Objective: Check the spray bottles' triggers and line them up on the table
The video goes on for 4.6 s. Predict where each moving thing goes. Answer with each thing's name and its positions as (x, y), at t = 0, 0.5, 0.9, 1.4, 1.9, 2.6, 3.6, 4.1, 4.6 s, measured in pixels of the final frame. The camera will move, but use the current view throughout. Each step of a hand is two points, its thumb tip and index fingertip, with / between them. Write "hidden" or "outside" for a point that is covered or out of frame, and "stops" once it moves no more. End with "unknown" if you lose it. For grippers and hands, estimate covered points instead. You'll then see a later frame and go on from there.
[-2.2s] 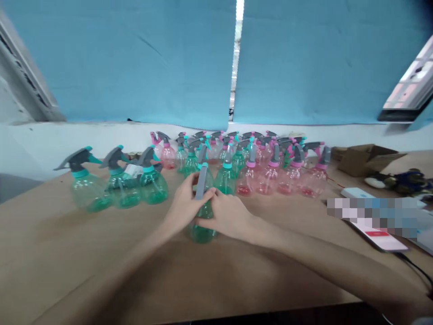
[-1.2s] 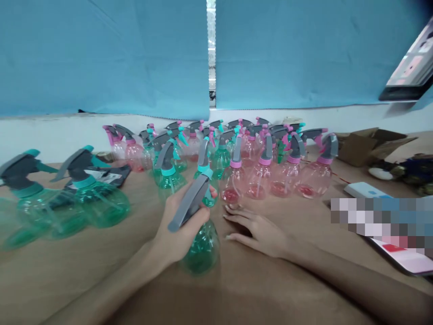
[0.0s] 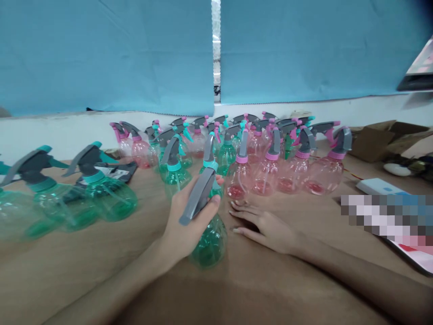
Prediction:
left hand: (218, 194)/(221, 184) (217, 196)/(221, 182) (217, 196)/(220, 183) (214, 202)/(219, 197) (215, 199)/(218, 179) (220, 201)/(221, 178) (217, 204)/(222, 180) (216, 208)/(220, 195) (216, 204)/(220, 176)

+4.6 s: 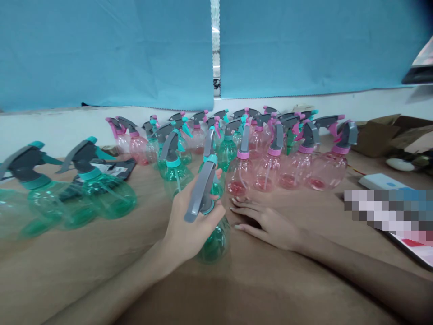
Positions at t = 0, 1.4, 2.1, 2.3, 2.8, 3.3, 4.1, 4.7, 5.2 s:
left hand: (217, 201)/(222, 172) (221, 201)/(224, 174) (215, 207)/(222, 191) (216, 207)/(222, 192) (219, 199)/(219, 169) (221, 198)/(222, 173) (221, 198)/(222, 174) (220, 198)/(221, 173) (220, 201)/(223, 184)

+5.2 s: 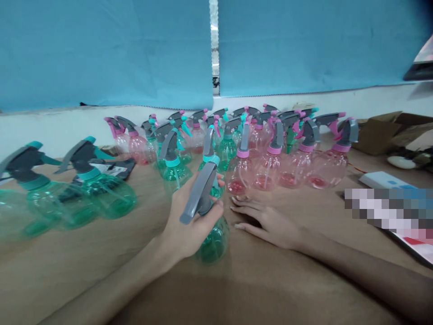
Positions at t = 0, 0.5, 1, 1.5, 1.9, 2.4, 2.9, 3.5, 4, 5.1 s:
green spray bottle with grey trigger head: (208, 219) (207, 220) (209, 220) (182, 233) (114, 258) (139, 202) (144, 189) (143, 182) stops
green spray bottle with grey trigger head: (174, 172) (174, 172) (174, 172) (174, 172) (174, 172) (174, 172) (174, 172) (174, 172) (175, 180) (177, 249)
left hand: (220, 200)/(222, 183) (219, 200)/(224, 182) (219, 197)/(216, 174) (191, 216)/(181, 182) (121, 238)/(105, 197) (90, 256)/(92, 223) (90, 265)/(104, 239) (106, 257)/(120, 235) (136, 248)/(148, 225) (187, 230)/(176, 190)
right hand: (240, 229)/(230, 209) (239, 228)/(230, 208) (240, 231)/(230, 212) (193, 284)/(192, 220) (95, 312)/(126, 246) (118, 223)/(149, 191) (122, 203)/(153, 181) (146, 204)/(162, 177) (163, 186)/(189, 161) (148, 301)/(184, 234)

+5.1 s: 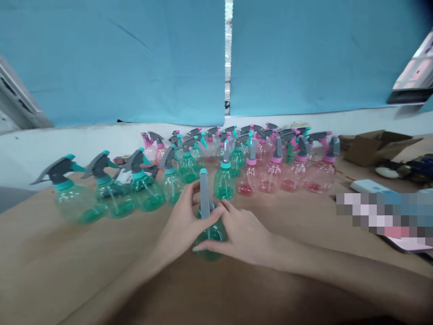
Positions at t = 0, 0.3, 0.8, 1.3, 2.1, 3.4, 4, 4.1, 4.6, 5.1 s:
green spray bottle with grey trigger head: (210, 222) (232, 222) (232, 215) (232, 214) (232, 211) stops
left hand: (219, 206)/(208, 183) (237, 200)/(235, 183) (235, 196)/(239, 190) unknown
right hand: (196, 249)/(211, 217) (217, 251)/(227, 212) (251, 243)/(242, 210) (251, 245)/(240, 211) (256, 231)/(245, 209) stops

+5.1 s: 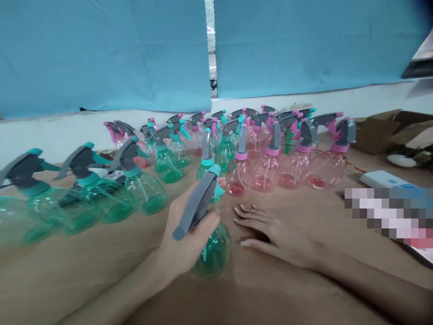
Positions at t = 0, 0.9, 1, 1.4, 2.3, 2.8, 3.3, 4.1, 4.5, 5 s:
left hand: (215, 209)/(223, 194) (214, 210)/(222, 196) (216, 211)/(224, 190) (216, 210)/(220, 191) (212, 204)/(218, 188) (214, 203)/(218, 182) (214, 202)/(218, 185) (215, 202)/(219, 183) (215, 201)/(219, 184) (213, 204)/(219, 198)

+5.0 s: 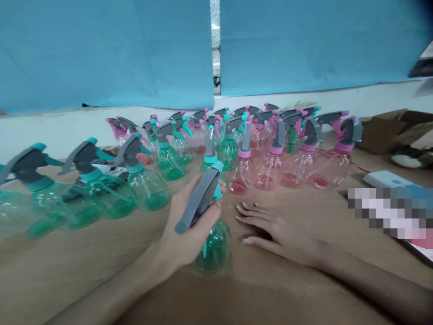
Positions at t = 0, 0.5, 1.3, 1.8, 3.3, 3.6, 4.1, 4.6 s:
green spray bottle with grey trigger head: (209, 229) (210, 227) (210, 226) (210, 226) (211, 229) (211, 228) (210, 230) (187, 233)
left hand: (217, 201)/(223, 194) (217, 199)/(222, 183) (218, 197)/(225, 179) (220, 196)/(226, 180) (216, 205)/(219, 200) (216, 203)/(221, 196) (218, 203)/(224, 183) (194, 200)/(196, 181)
right hand: (248, 244)/(235, 217) (248, 243)/(236, 218) (248, 244)/(236, 217) (248, 244)/(236, 217) (247, 242)/(235, 216) (247, 242)/(235, 217) (241, 239)/(232, 221) (191, 265)/(202, 214)

